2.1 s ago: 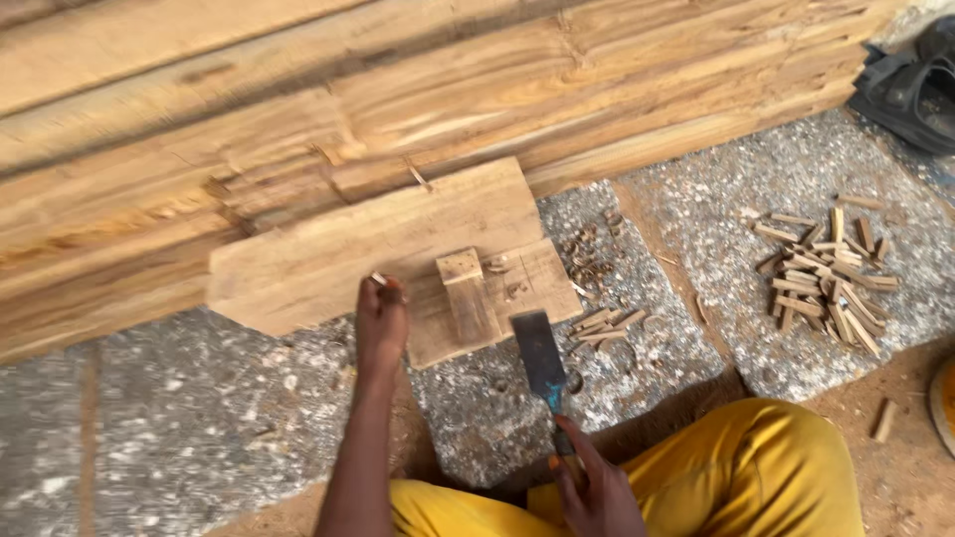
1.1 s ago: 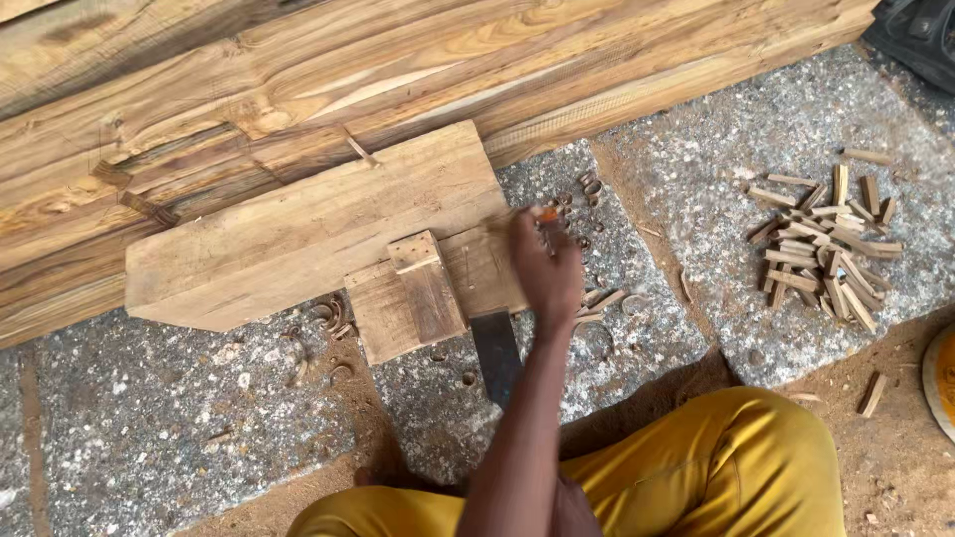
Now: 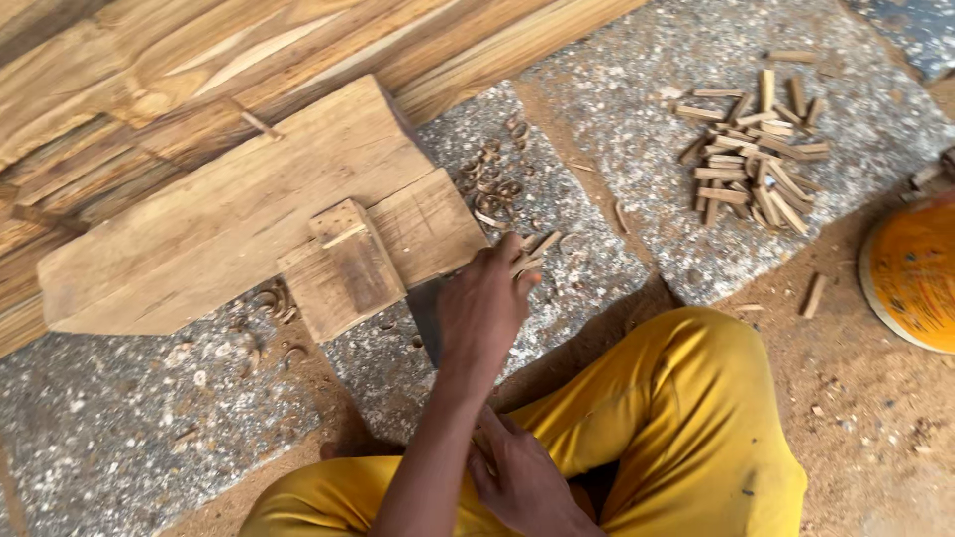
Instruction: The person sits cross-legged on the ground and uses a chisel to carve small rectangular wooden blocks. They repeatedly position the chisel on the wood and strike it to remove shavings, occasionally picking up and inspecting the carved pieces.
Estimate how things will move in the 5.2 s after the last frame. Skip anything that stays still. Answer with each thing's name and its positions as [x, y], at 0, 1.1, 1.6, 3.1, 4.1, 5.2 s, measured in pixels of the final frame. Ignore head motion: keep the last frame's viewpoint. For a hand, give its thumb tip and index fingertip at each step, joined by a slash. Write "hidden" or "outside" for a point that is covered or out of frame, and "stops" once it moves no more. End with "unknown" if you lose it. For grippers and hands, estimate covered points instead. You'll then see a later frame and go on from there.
wide chisel with blue neck and wooden handle: [434, 343] [440, 325] [441, 366] [433, 374] [434, 367] [452, 360]
small rectangular wooden peg: hidden hidden hidden [347, 274] [366, 280] [361, 240]
left hand: [534, 271]/[511, 237] [463, 341]/[469, 326] [669, 195]/[669, 184] [295, 296]/[308, 289] [365, 286]/[349, 269] [342, 298]/[347, 267]
right hand: [475, 457]/[469, 401] [466, 449]/[467, 398] [478, 435]/[476, 381] [443, 461]/[444, 392] [444, 452]/[444, 386] [463, 438]/[469, 386]

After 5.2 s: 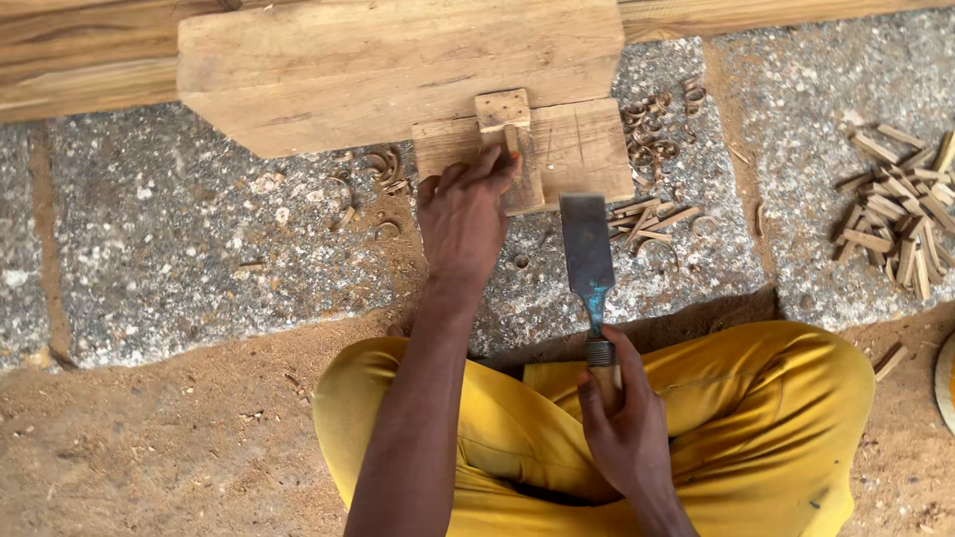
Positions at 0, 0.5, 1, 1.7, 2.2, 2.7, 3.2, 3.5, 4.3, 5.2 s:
wide chisel with blue neck and wooden handle: [594, 298] [557, 278] [548, 278] [548, 277] [519, 179] [499, 149] [584, 229] [620, 267] [610, 280] [564, 273]
left hand: [489, 194]/[510, 163] [501, 213]/[510, 181] [505, 205]/[510, 173] [498, 197]/[512, 157] [531, 244]/[533, 208] [508, 220]/[512, 183] [488, 200]/[476, 120] [527, 196]/[509, 107] [492, 191]/[516, 152] [503, 207]/[523, 157]
right hand: [582, 376]/[602, 330] [562, 361]/[577, 301] [549, 358]/[563, 300] [551, 356]/[560, 296] [544, 340]/[553, 288] [509, 280]/[520, 226] [575, 309]/[594, 260] [605, 336]/[630, 295] [603, 352]/[625, 309] [564, 352]/[581, 296]

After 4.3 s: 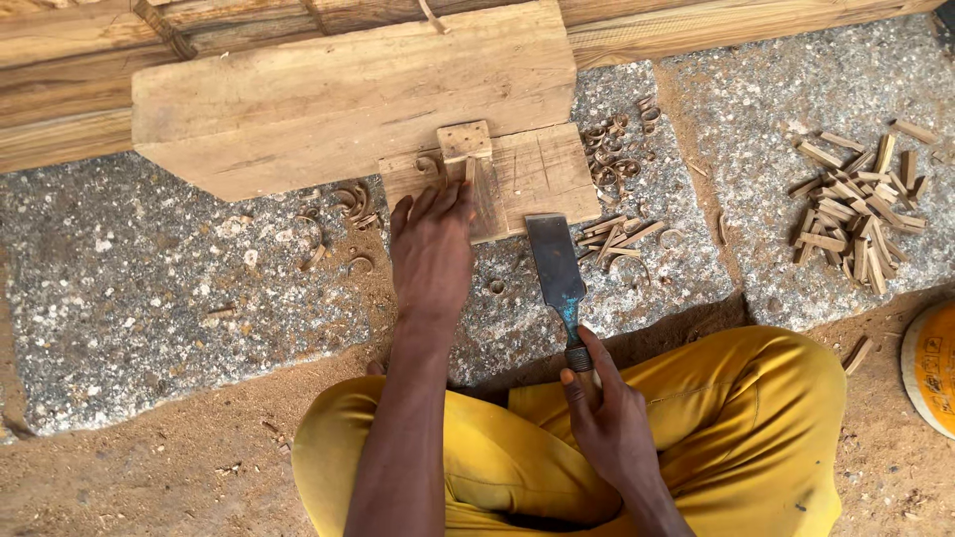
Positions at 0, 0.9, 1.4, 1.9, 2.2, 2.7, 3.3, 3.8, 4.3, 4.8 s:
wide chisel with blue neck and wooden handle: [567, 304] [521, 303] [513, 305] [515, 305] [512, 302] [481, 231] [452, 173] [543, 279] [529, 303] [482, 213]
left hand: [446, 228]/[466, 189] [458, 242]/[473, 194] [470, 237]/[472, 191] [467, 237]/[473, 191] [469, 237]/[471, 191] [511, 282]/[507, 245] [493, 240]/[486, 190] [461, 248]/[437, 176] [446, 231]/[472, 189] [503, 253]/[501, 223]
right hand: [566, 375]/[584, 331] [528, 381]/[540, 324] [518, 379]/[531, 321] [520, 378]/[533, 324] [520, 373]/[531, 316] [524, 382]/[526, 325] [484, 306]/[489, 262] [544, 348]/[555, 305] [537, 373]/[544, 324] [518, 357]/[524, 305]

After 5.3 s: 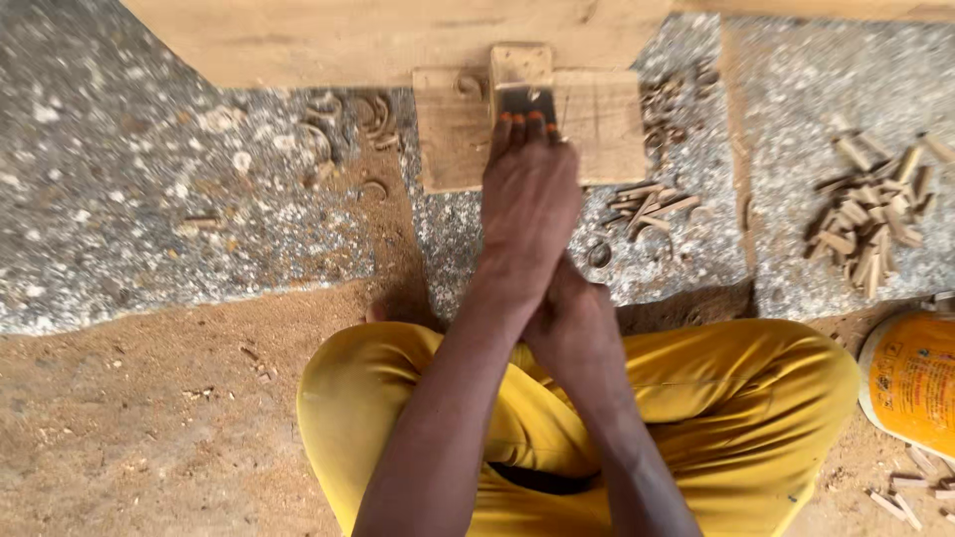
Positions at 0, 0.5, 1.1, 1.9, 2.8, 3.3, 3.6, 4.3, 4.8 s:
wide chisel with blue neck and wooden handle: [528, 107] [606, 248] [586, 272] [582, 228] [575, 230] [616, 286] [614, 286] [600, 292] [566, 280]
small rectangular wooden peg: [536, 113] [536, 113] [535, 114] [532, 115] [538, 120] [541, 122] [552, 122] [561, 126] [556, 118]
left hand: [543, 166]/[548, 171] [505, 180]/[518, 128] [506, 163]/[536, 123] [547, 209]/[558, 168] [495, 177]/[524, 129] [508, 171]/[543, 132] [516, 198]/[541, 147] [510, 194]/[541, 142] [525, 192]/[536, 141]
right hand: [534, 281]/[537, 250] [593, 323]/[609, 274] [583, 350]/[595, 301] [570, 334]/[580, 281] [559, 299]/[577, 247] [601, 357]/[616, 316] [598, 354]/[616, 315] [588, 379]/[609, 318] [563, 364]/[579, 308]

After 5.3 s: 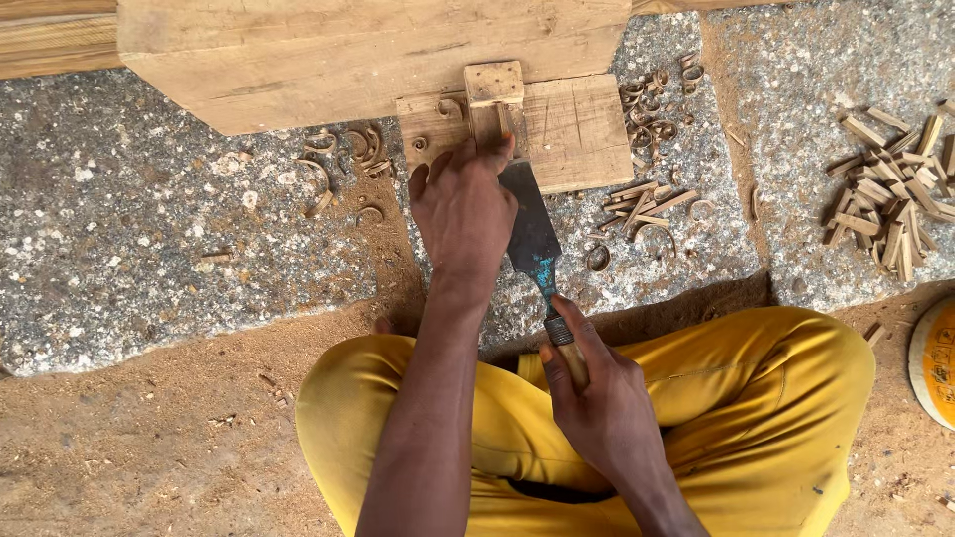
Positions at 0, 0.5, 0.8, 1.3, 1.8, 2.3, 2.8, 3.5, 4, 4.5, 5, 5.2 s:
wide chisel with blue neck and wooden handle: [543, 272] [543, 268] [520, 185] [505, 138] [600, 229] [585, 264] [589, 266] [579, 272] [567, 264] [543, 188] [536, 207] [591, 237]
left hand: [492, 183]/[504, 145] [493, 183]/[507, 143] [543, 234]/[541, 207] [520, 203]/[522, 198] [482, 190]/[490, 136] [493, 172]/[515, 134] [506, 175]/[515, 145] [505, 169]/[517, 137] [497, 191]/[515, 144] [539, 209]/[536, 180] [494, 179]/[503, 134] [479, 171]/[489, 133]
right hand: [545, 351]/[557, 298] [546, 350]/[558, 290] [554, 352]/[558, 287] [517, 300]/[527, 241] [586, 319]/[597, 268] [583, 340]/[597, 294] [586, 344]/[599, 295] [581, 353]/[594, 298] [569, 344]/[579, 290] [550, 315]/[557, 252] [540, 286]/[549, 235] [581, 313]/[597, 262]

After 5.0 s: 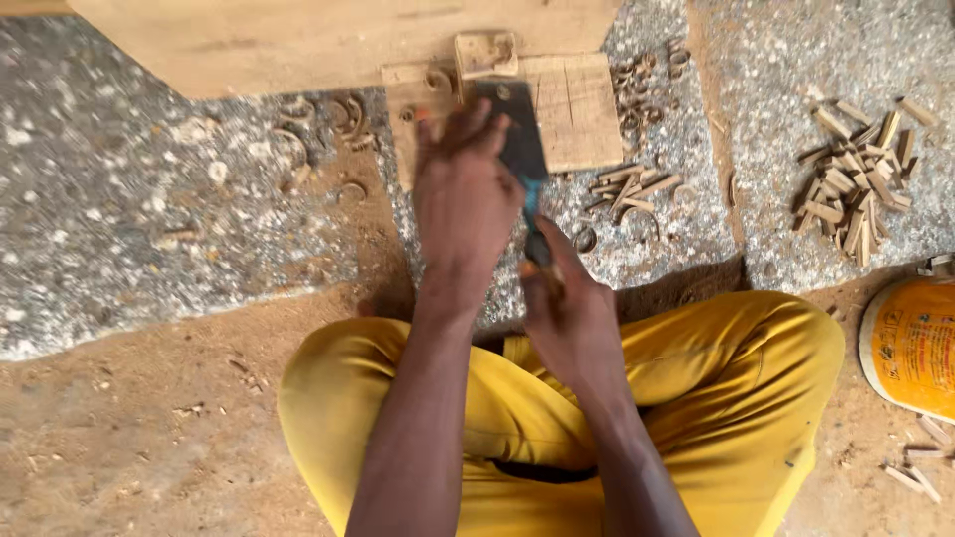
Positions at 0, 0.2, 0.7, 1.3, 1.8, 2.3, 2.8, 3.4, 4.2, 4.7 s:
wide chisel with blue neck and wooden handle: [531, 194] [587, 226] [567, 258] [557, 244] [519, 122] [570, 208] [591, 240] [581, 254] [542, 191] [535, 189]
left hand: [487, 163]/[498, 117] [472, 154]/[483, 114] [486, 156]/[513, 122] [487, 169]/[510, 116] [527, 171]/[531, 139] [496, 166]/[506, 123] [504, 151]/[516, 124] [482, 158]/[512, 111] [520, 200]/[524, 167] [492, 153]/[505, 107]
right hand: [533, 275]/[543, 223] [575, 303]/[591, 252] [568, 336]/[582, 285] [560, 324]/[570, 265] [548, 288]/[554, 228] [566, 285]/[574, 235] [584, 320]/[602, 274] [578, 330]/[593, 283] [549, 301]/[553, 247] [535, 267]/[549, 213]

